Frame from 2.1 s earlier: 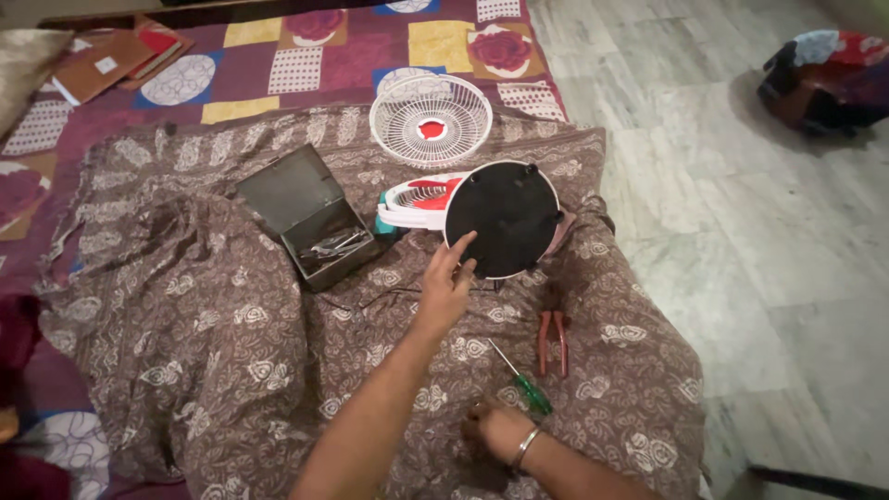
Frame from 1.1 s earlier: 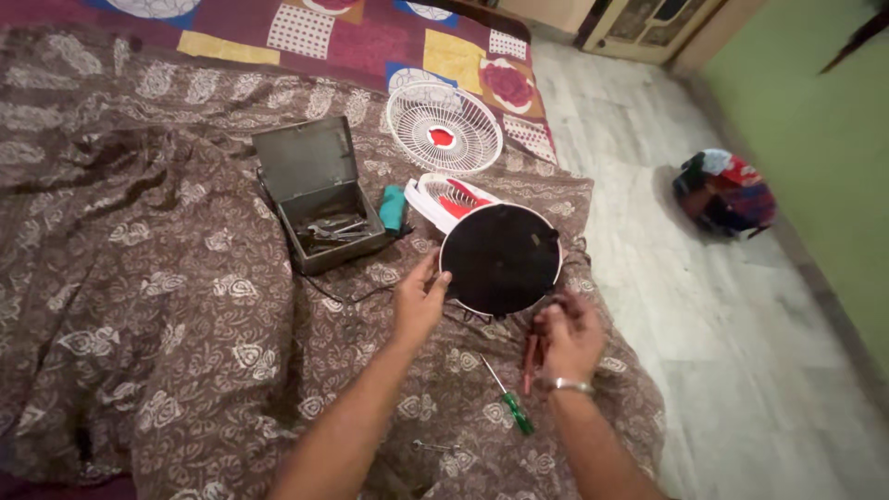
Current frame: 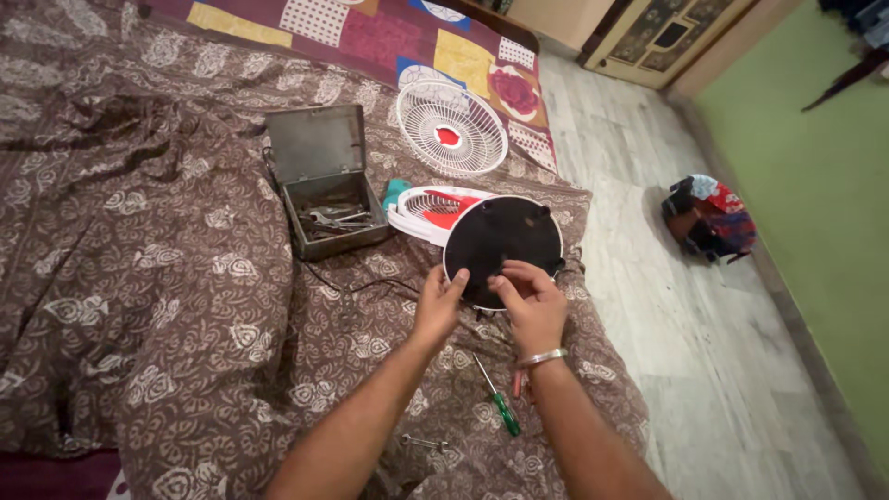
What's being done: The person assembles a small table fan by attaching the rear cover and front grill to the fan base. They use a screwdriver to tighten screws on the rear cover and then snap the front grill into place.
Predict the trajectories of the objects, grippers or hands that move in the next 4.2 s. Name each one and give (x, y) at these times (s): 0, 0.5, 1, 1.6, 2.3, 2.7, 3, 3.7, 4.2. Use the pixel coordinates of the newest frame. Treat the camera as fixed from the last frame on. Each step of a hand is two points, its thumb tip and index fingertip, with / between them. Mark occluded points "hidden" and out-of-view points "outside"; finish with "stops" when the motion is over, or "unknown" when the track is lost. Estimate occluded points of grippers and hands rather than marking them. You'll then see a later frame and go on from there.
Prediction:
green-handled screwdriver: (499, 399) (499, 399) (499, 399) (499, 399) (499, 399) (497, 393) (494, 397) (544, 322) (491, 297)
left hand: (464, 271)/(463, 267) (464, 275)/(464, 271) (468, 278)/(471, 267) (465, 280)/(467, 271) (469, 275)/(471, 265) (466, 273)/(469, 262) (461, 270)/(458, 258) (436, 259)/(464, 252) (444, 258)/(468, 257)
right hand: (498, 279)/(507, 267) (470, 269)/(468, 257) (468, 267)/(468, 257) (461, 256)/(464, 253) (468, 254)/(473, 251) (499, 398)/(508, 375) (492, 410)/(503, 393) (546, 340)/(561, 332) (494, 313)/(505, 296)

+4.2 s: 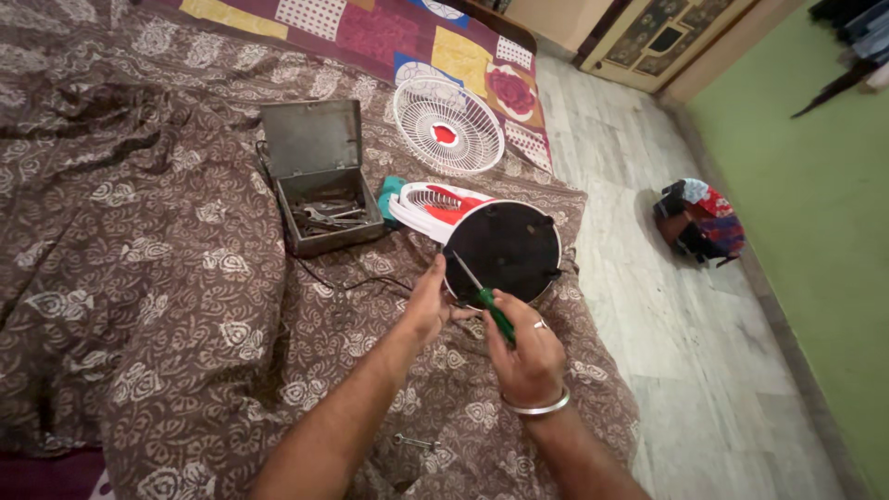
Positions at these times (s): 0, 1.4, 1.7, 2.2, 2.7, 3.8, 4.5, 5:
green-handled screwdriver: (486, 297) (466, 277) (468, 280) (475, 281) (480, 290) (488, 301) (500, 285) (500, 291)
left hand: (439, 257)/(463, 257) (446, 261)/(466, 262) (450, 268)/(467, 262) (453, 268)/(471, 263) (455, 273)/(470, 260) (457, 274)/(470, 263) (457, 279)/(470, 265) (464, 280)/(474, 263)
right hand: (488, 314)/(500, 297) (472, 311)/(476, 295) (463, 295)/(491, 301) (469, 300)/(502, 306) (492, 326)/(484, 306) (492, 322)/(483, 295) (494, 303)/(503, 295) (509, 322)/(504, 304)

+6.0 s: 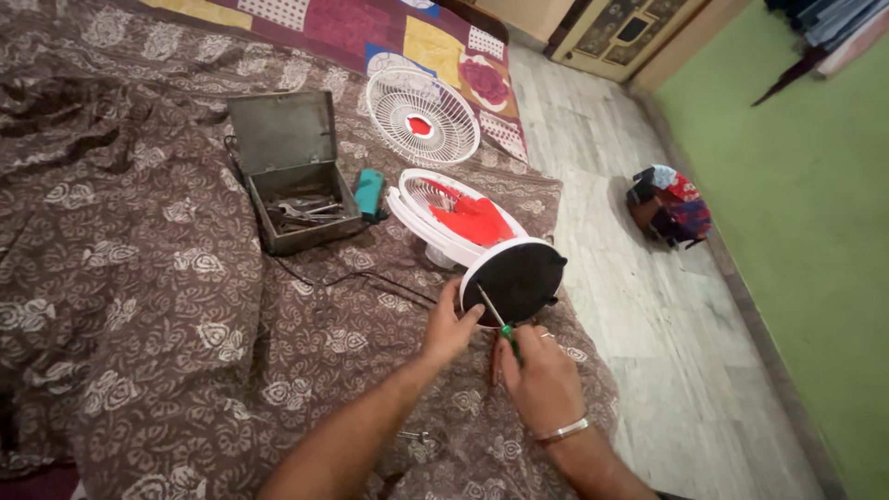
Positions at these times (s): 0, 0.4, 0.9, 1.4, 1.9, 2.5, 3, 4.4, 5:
green-handled screwdriver: (506, 331) (518, 345) (515, 353) (512, 357) (510, 351) (508, 351) (503, 349) (511, 348) (514, 353)
right hand: (502, 345)/(512, 344) (514, 355)/(530, 342) (507, 357)/(523, 344) (514, 352)/(509, 355) (505, 354)/(502, 350) (504, 346)/(498, 348) (504, 347)/(502, 349) (516, 336)/(511, 339) (511, 366)/(516, 348)

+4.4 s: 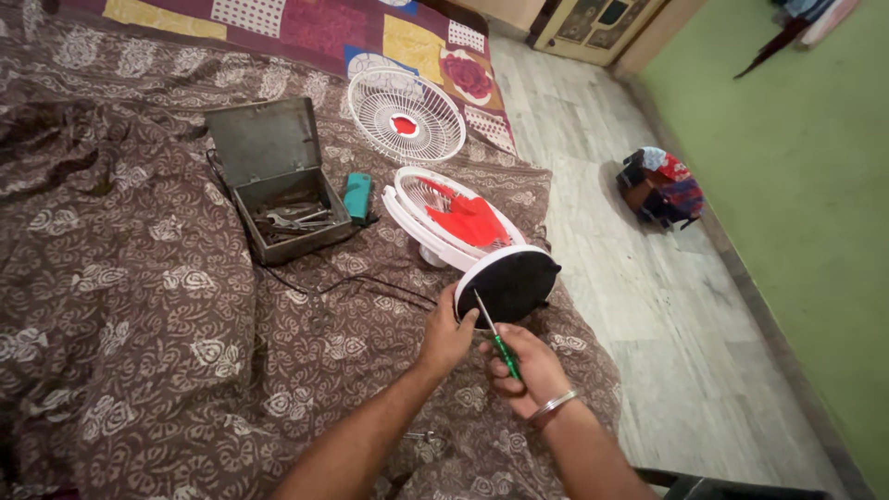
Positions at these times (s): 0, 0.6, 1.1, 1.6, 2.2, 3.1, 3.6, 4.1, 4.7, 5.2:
right hand: (502, 330)/(498, 333) (500, 360)/(503, 342) (498, 359)/(501, 341) (499, 361)/(504, 340) (505, 352)/(499, 329) (497, 347)/(499, 327) (498, 352)/(498, 329) (495, 348)/(495, 329) (494, 341)/(493, 333) (494, 348)/(500, 333)

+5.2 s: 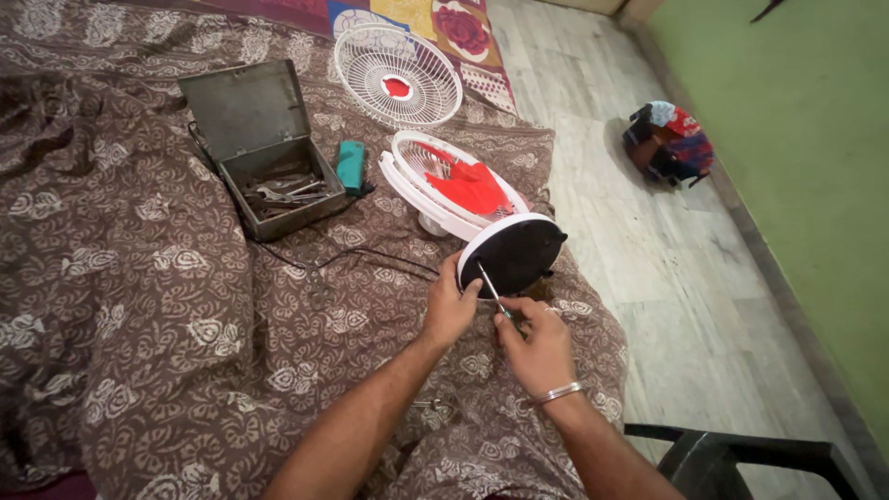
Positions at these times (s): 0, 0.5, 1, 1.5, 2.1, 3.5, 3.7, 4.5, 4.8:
green-handled screwdriver: (504, 312) (503, 310) (510, 311) (497, 290) (503, 311) (492, 301) (492, 311) (522, 278) (524, 272)
left hand: (477, 281)/(463, 253) (477, 281)/(463, 253) (477, 282)/(463, 253) (478, 282)/(463, 254) (476, 281)/(461, 253) (475, 282)/(461, 253) (473, 277)/(457, 252) (453, 262)/(434, 236) (457, 241)/(446, 209)
right hand: (499, 318)/(504, 303) (499, 316)/(503, 301) (505, 316)/(507, 298) (505, 311)/(500, 297) (500, 304)/(499, 299) (493, 307)/(494, 298) (494, 294)/(483, 293) (501, 272)/(515, 268) (502, 261)/(515, 266)

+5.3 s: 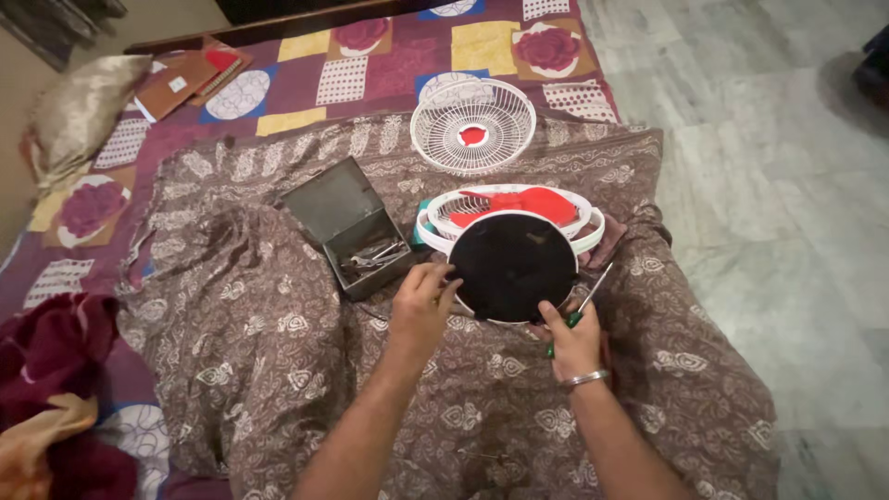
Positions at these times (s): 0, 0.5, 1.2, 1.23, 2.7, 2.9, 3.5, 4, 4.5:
white and red table fan with black base: (511, 249) (512, 248) (512, 251) (512, 251) (525, 248) (531, 248) (547, 248) (547, 250) (534, 252)
green-handled screwdriver: (575, 315) (574, 315) (575, 317) (575, 317) (596, 309) (601, 310) (618, 310) (607, 336) (562, 333)
left hand: (458, 283)/(451, 265) (455, 285)/(461, 263) (463, 282)/(450, 263) (462, 282)/(452, 263) (479, 272)/(473, 254) (481, 269)/(485, 256) (528, 293)/(525, 232) (536, 286)/(533, 231) (533, 287)/(534, 232)
right hand: (545, 304)/(563, 303) (542, 303)/(561, 304) (544, 304)/(561, 305) (544, 304)/(561, 305) (565, 296)/(585, 301) (571, 294)/(590, 300) (589, 295)/(606, 305) (606, 350)/(600, 327) (561, 347)/(571, 328)

